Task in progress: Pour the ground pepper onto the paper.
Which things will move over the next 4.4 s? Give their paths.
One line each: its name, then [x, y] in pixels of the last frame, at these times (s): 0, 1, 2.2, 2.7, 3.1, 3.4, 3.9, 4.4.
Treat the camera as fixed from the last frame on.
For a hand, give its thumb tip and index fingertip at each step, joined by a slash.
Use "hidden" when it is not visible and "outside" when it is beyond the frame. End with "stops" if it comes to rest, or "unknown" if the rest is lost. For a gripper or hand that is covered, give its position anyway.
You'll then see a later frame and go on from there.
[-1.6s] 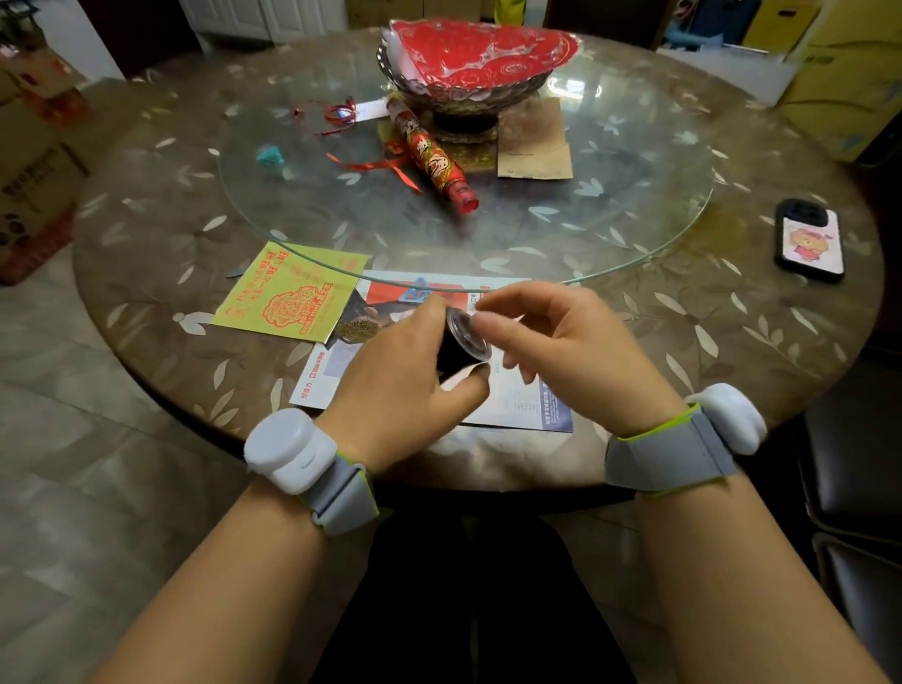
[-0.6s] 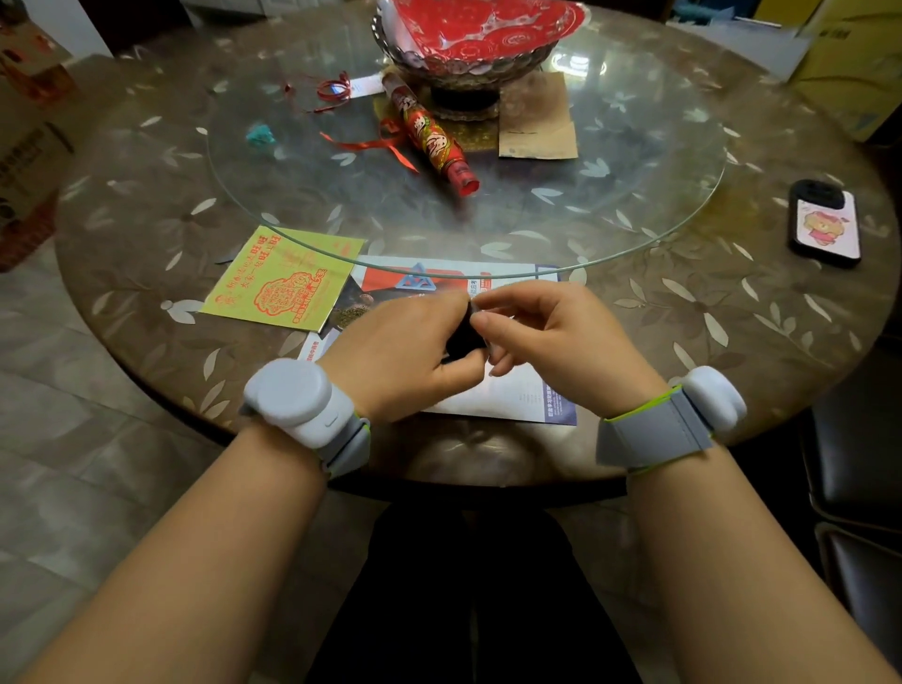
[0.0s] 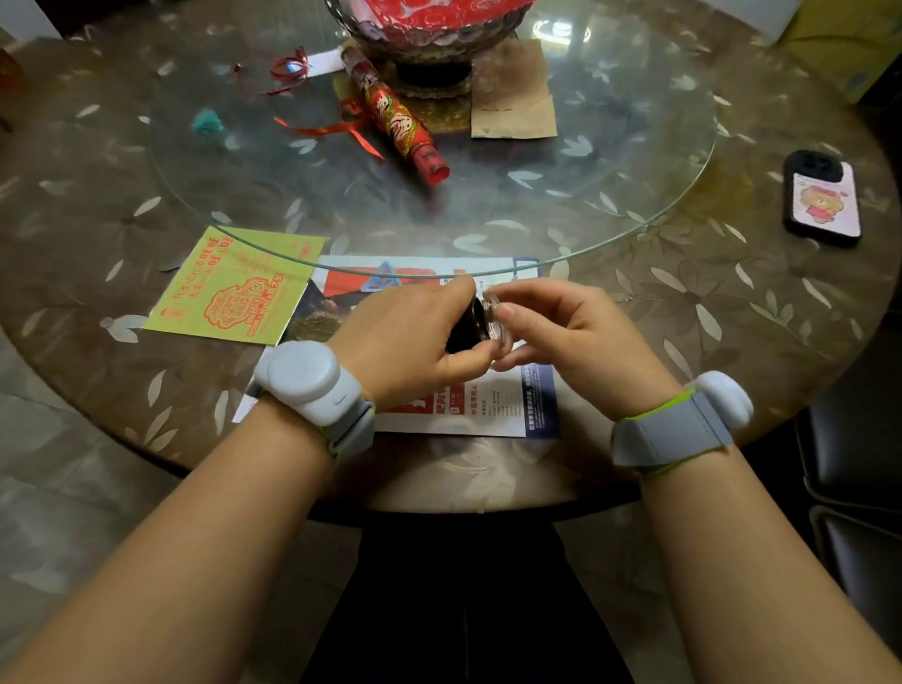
black and glass pepper grinder: [464, 330] [474, 334] [529, 342] [505, 339] [482, 345] stops
clear round grinder lid: [495, 326] [538, 330] [562, 346] [558, 340] [547, 361] [553, 363] [554, 362] hidden
left hand: [496, 342]/[461, 317] [494, 351]/[465, 326] [540, 345]/[524, 319] [521, 357]/[497, 327] [499, 358]/[469, 330] stops
right hand: [499, 310]/[483, 295] [541, 318]/[539, 308] [561, 331]/[563, 321] [552, 328]/[551, 303] [539, 364]/[525, 337] [537, 380]/[523, 346] [536, 371]/[521, 342] [533, 322]/[523, 333]

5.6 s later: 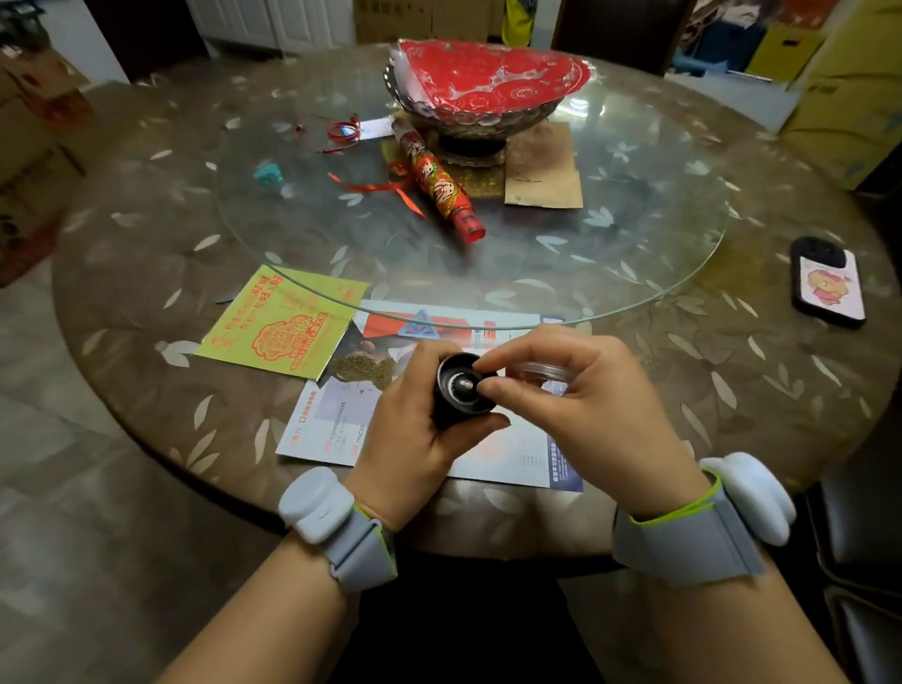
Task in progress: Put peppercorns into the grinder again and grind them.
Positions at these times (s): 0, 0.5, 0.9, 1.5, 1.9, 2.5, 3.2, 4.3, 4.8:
clear round grinder lid: [541, 374] [537, 370] [527, 383] [518, 383] [512, 386] [506, 390] [501, 396] [505, 401] [509, 397]
left hand: [505, 408]/[469, 360] [497, 391]/[464, 349] [503, 405]/[477, 365] [499, 403]/[471, 366] [491, 400]/[468, 364] stops
right hand: [480, 386]/[477, 371] [477, 386]/[472, 363] [470, 402]/[461, 378] [466, 392]/[459, 375] [458, 389]/[461, 379] [453, 385]/[468, 387] [454, 381]/[471, 395] [459, 380]/[478, 403] [468, 391]/[469, 395]

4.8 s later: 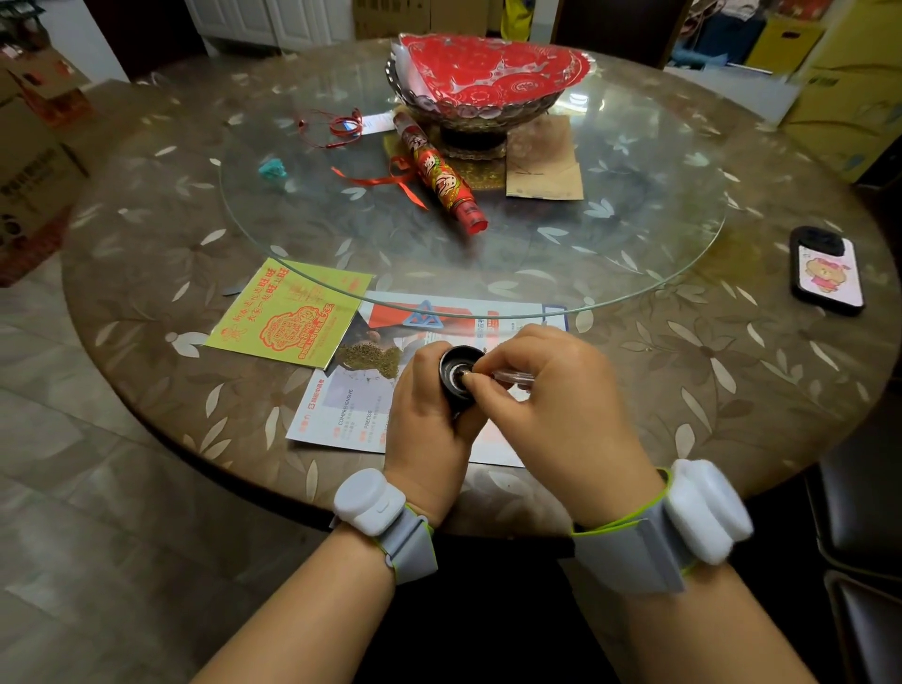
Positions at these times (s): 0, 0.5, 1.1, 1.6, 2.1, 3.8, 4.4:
clear round grinder lid: [513, 378] [516, 376] [496, 381] [497, 379] [515, 344] hidden hidden
left hand: [491, 381]/[464, 349] [507, 382]/[477, 351] [496, 384]/[474, 350] [499, 373]/[473, 345] [508, 380]/[473, 345] [474, 379]/[476, 389] [480, 382]/[479, 389]
right hand: [473, 372]/[475, 377] [493, 371]/[503, 382] [505, 385]/[512, 395] [489, 369]/[500, 384] [491, 349]/[504, 303] [447, 353]/[462, 359] [472, 345]/[475, 345]

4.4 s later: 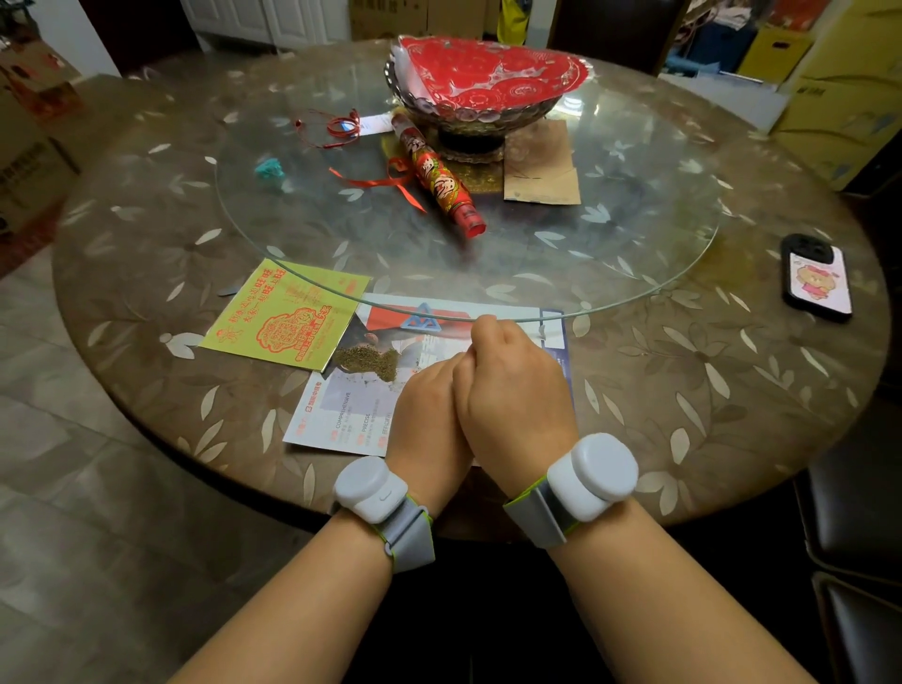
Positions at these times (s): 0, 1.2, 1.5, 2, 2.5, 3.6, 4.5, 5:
black and glass pepper grinder: hidden [474, 412] [482, 408] [461, 377] [493, 394] [492, 397] [494, 378] [491, 371]
left hand: [479, 386]/[478, 394] [474, 406]/[473, 396] [488, 410]/[488, 399] [460, 324]/[473, 341] [430, 351]/[454, 399] [426, 358]/[441, 365] [423, 342]/[447, 357] [420, 337]/[444, 367]
right hand: [472, 350]/[474, 349] [470, 347]/[432, 335] [477, 349]/[447, 356] [479, 406]/[485, 379] [510, 419]/[516, 343] [532, 344]/[525, 386] [534, 325]/[544, 369] [525, 340]/[537, 351]

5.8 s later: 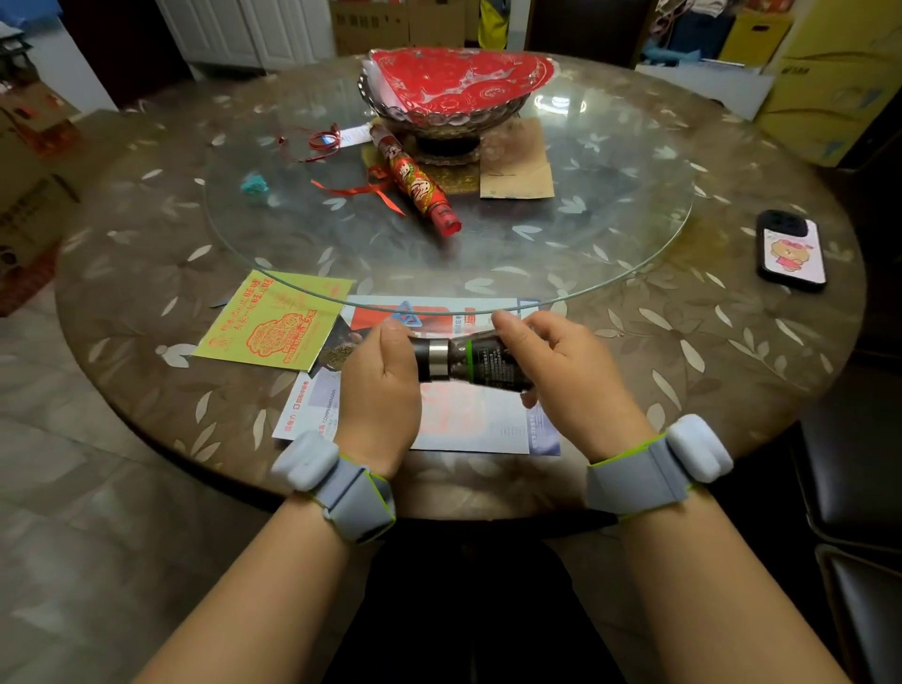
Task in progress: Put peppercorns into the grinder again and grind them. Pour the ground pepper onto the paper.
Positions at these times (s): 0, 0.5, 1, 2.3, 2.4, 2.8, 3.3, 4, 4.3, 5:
black and glass pepper grinder: [458, 360] [470, 386] [490, 405] [521, 370] [521, 363] [511, 344] [507, 375] [475, 374] [467, 384] [467, 375]
clear round grinder lid: hidden [444, 364] [498, 389] hidden hidden hidden [502, 388] [480, 363] [479, 371] [479, 356]
left hand: [390, 316]/[407, 353] [494, 372]/[455, 331] [522, 416]/[518, 355] [512, 433]/[526, 461] [522, 419]/[520, 452] [491, 394]/[451, 383] [522, 410]/[487, 350] [513, 380]/[489, 336] [489, 397]/[475, 374] [485, 382]/[469, 369]
right hand: [494, 312]/[515, 355] [494, 345]/[479, 406] [472, 381]/[477, 411] [529, 293]/[513, 282] [532, 283]/[519, 283] [537, 270]/[532, 289] [510, 295]/[478, 340] [470, 359]/[468, 374] [493, 358]/[488, 357] [471, 361]/[471, 353]

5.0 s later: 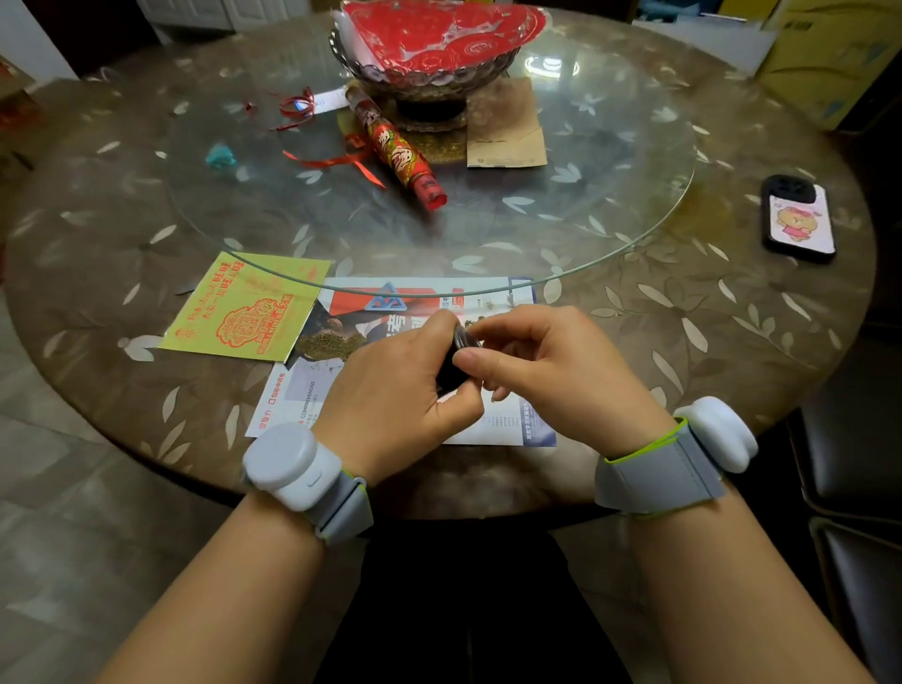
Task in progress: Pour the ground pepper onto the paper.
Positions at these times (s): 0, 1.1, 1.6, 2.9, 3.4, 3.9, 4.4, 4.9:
black and glass pepper grinder: [452, 367] [480, 343] [504, 353] [456, 352] stops
clear round grinder lid: [465, 346] [544, 325] [533, 328] [530, 370] [526, 369] [524, 362] [521, 356] [526, 345]
left hand: [472, 375]/[454, 360] [491, 353]/[470, 337] [496, 332]/[491, 340] [472, 360]/[434, 353] stops
right hand: [456, 351]/[457, 342] [548, 303]/[535, 318] [534, 309]/[526, 322] [510, 387]/[501, 364] [504, 386]/[496, 355] [540, 329]/[510, 330] [493, 349]/[488, 349] [502, 348]/[494, 344]

